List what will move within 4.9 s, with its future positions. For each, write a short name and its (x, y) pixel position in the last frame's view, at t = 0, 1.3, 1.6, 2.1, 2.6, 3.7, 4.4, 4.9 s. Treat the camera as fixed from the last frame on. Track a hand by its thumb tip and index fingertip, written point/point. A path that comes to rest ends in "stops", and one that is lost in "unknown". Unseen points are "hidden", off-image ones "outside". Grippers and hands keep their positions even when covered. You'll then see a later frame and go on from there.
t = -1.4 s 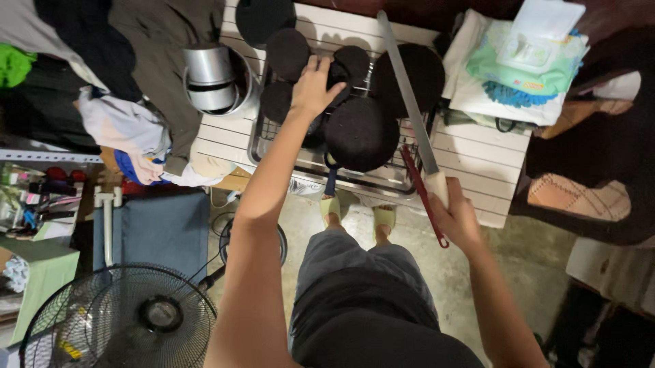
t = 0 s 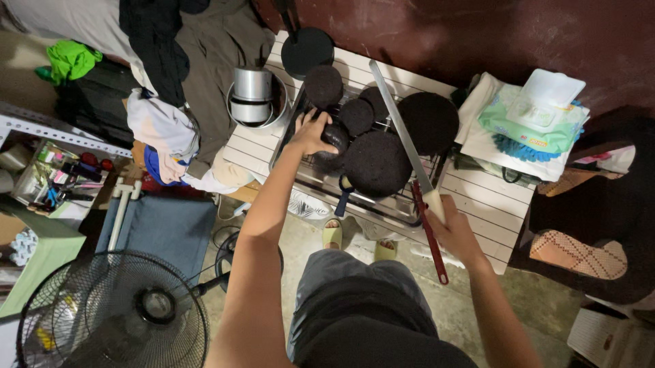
long serrated knife with white handle: (407, 143) (343, 125) (345, 121) (354, 117) (358, 131) (367, 138) (372, 140) (402, 117)
small round chocolate cake: (332, 136) (330, 118) (328, 112) (330, 109) (342, 104) (355, 99) (371, 107) (362, 112)
left hand: (335, 154)/(330, 121) (314, 114)/(328, 106) (316, 111)/(321, 93) (324, 107)/(322, 88) (329, 101)/(339, 92) (342, 99)/(359, 93) (356, 104)/(376, 104) (344, 111)/(353, 108)
right hand: (428, 212)/(433, 204) (364, 195)/(369, 182) (363, 193)/(369, 178) (365, 192)/(373, 180) (370, 202)/(376, 192) (374, 200)/(385, 187) (369, 170)/(380, 164) (403, 166)/(409, 153)

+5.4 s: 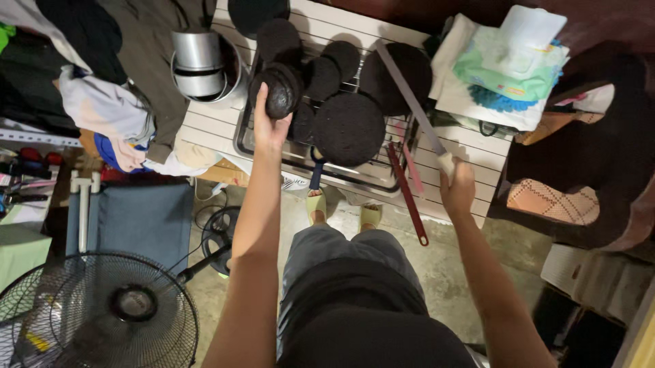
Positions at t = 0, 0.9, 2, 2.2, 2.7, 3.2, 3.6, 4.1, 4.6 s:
small round chocolate cake: (277, 90) (279, 129) (225, 154) (228, 149) (250, 125) (238, 128) (238, 130) (242, 115) (236, 117)
small round chocolate cake: hidden hidden (244, 120) (250, 109) (299, 98) (287, 84) stops
small round chocolate cake: (302, 121) (302, 121) (302, 121) (302, 121) (302, 121) (292, 128) (278, 117) (243, 119) (154, 108)
left hand: (263, 88)/(271, 80) (280, 124)/(275, 118) (231, 149)/(224, 141) (237, 144)/(228, 137) (269, 122)/(250, 112) (249, 123)/(236, 118) (249, 126)/(237, 120) (256, 107)/(239, 108) (259, 111)/(238, 116)
right hand: (441, 169)/(452, 158) (358, 148)/(360, 129) (270, 124)/(259, 110) (280, 115)/(277, 97) (321, 97)/(327, 83) (298, 116)/(297, 100) (301, 107)/(300, 90) (283, 112)/(275, 101) (274, 118)/(249, 101)

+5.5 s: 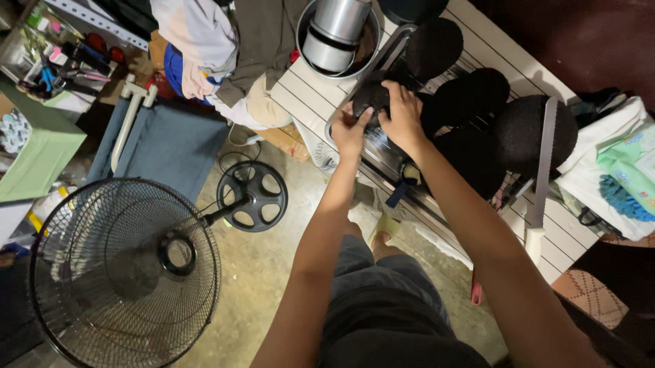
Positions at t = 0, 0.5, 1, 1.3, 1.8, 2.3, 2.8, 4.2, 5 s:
small round chocolate cake: (374, 97) (386, 84) (386, 84) (386, 84) (386, 84) (386, 84) (386, 84) hidden hidden
domed chocolate cake slice: hidden (371, 108) (365, 114) (367, 113) (395, 56) (422, 28) (413, 28) hidden hidden
left hand: (369, 110)/(357, 102) (371, 124)/(359, 111) (353, 125)/(344, 106) (358, 118)/(355, 110) (387, 59)/(382, 43) (419, 27)/(415, 5) (399, 27)/(390, 10) (270, 286)/(291, 268) outside
right hand: (382, 114)/(385, 82) (379, 124)/(383, 87) (377, 132)/(375, 117) (380, 133)/(371, 123) (453, 80)/(466, 54) (467, 80)/(477, 59) (470, 90)/(482, 72) (290, 328)/(278, 307) outside

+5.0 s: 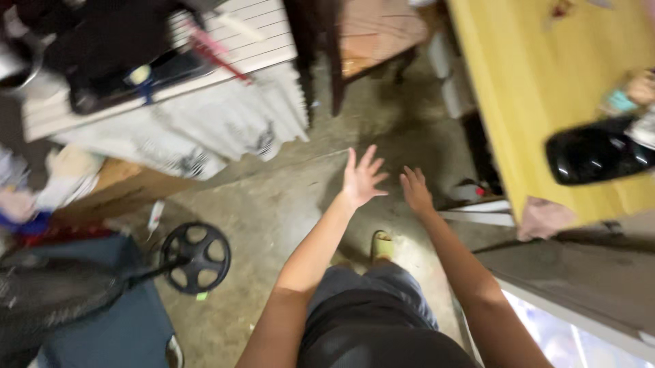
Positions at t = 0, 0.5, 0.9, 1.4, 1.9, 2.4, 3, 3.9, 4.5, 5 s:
pink cloth: (545, 218) (545, 218) (502, 149) (442, 159) (439, 123) (427, 132) (453, 136) (486, 142) (428, 135) (459, 136)
left hand: (350, 152)/(374, 151) (404, 149)/(409, 137) (355, 166)/(342, 142) (381, 157)/(376, 142) (403, 151)/(407, 148) (422, 155)/(420, 134) (378, 108)/(416, 98) (428, 126)/(429, 118) (451, 172)/(464, 153) (433, 142)/(436, 137)
right hand: (396, 174)/(399, 162) (418, 155)/(401, 150) (442, 157)/(463, 146) (420, 168)/(420, 159) (421, 139)/(415, 134) (421, 153)/(410, 141) (445, 154)/(428, 139) (475, 153)/(473, 141) (445, 159)/(437, 141) (432, 163)/(438, 149)

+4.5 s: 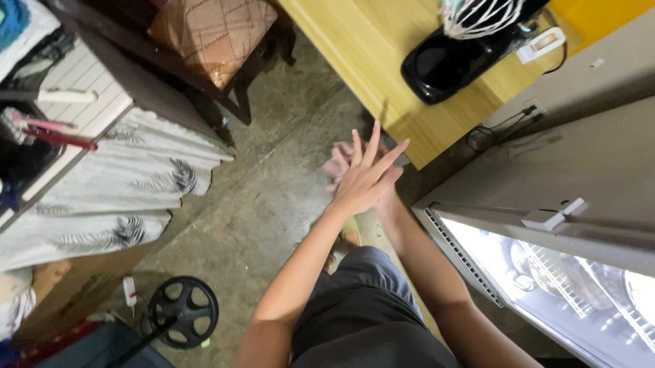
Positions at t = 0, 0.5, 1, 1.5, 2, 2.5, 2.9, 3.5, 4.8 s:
pink cloth: (346, 167) (376, 157) (432, 166) (515, 248) (515, 248) hidden hidden hidden hidden
nested metal ring cutters: outside outside outside outside outside (379, 59) (230, 272) outside outside
left hand: (395, 177)/(402, 151) (371, 147)/(375, 136) (362, 155)/(365, 153) (354, 136)/(336, 106) (311, 122)/(296, 89) (299, 160)/(279, 140) (257, 267)/(260, 266) outside outside
right hand: (392, 155)/(378, 138) (380, 164)/(383, 146) (391, 153)/(400, 139) (341, 126)/(335, 101) (378, 68)/(386, 57) (367, 73)/(378, 51) (247, 254)/(225, 253) outside outside

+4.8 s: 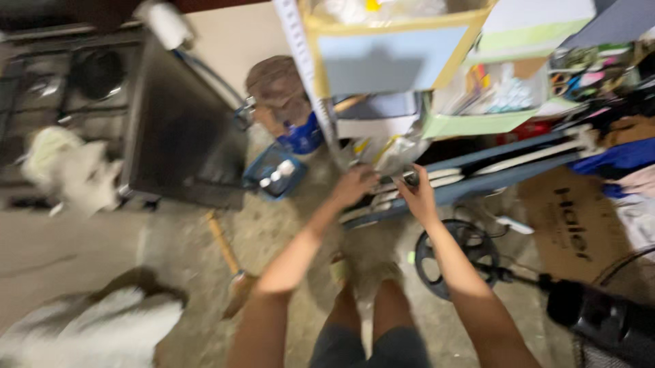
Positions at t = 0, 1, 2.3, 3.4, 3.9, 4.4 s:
nested metal ring cutters: (409, 177) (412, 147) hidden hidden hidden hidden
blue folding cot: (471, 172) (471, 172) (471, 172) (458, 176) (451, 178) (451, 178)
small pale lavender box: (377, 114) (374, 134) (376, 139) (379, 147) stops
left hand: (375, 180)/(371, 172) (379, 140)/(364, 122) (363, 152)/(359, 130) (345, 192)/(338, 191) (347, 203)/(335, 189) (251, 291)/(259, 276)
right hand: (396, 186)/(407, 171) (402, 152)/(411, 143) (404, 187)/(414, 181) (404, 192)/(413, 191) (388, 203)/(384, 201) (266, 330)/(248, 318)

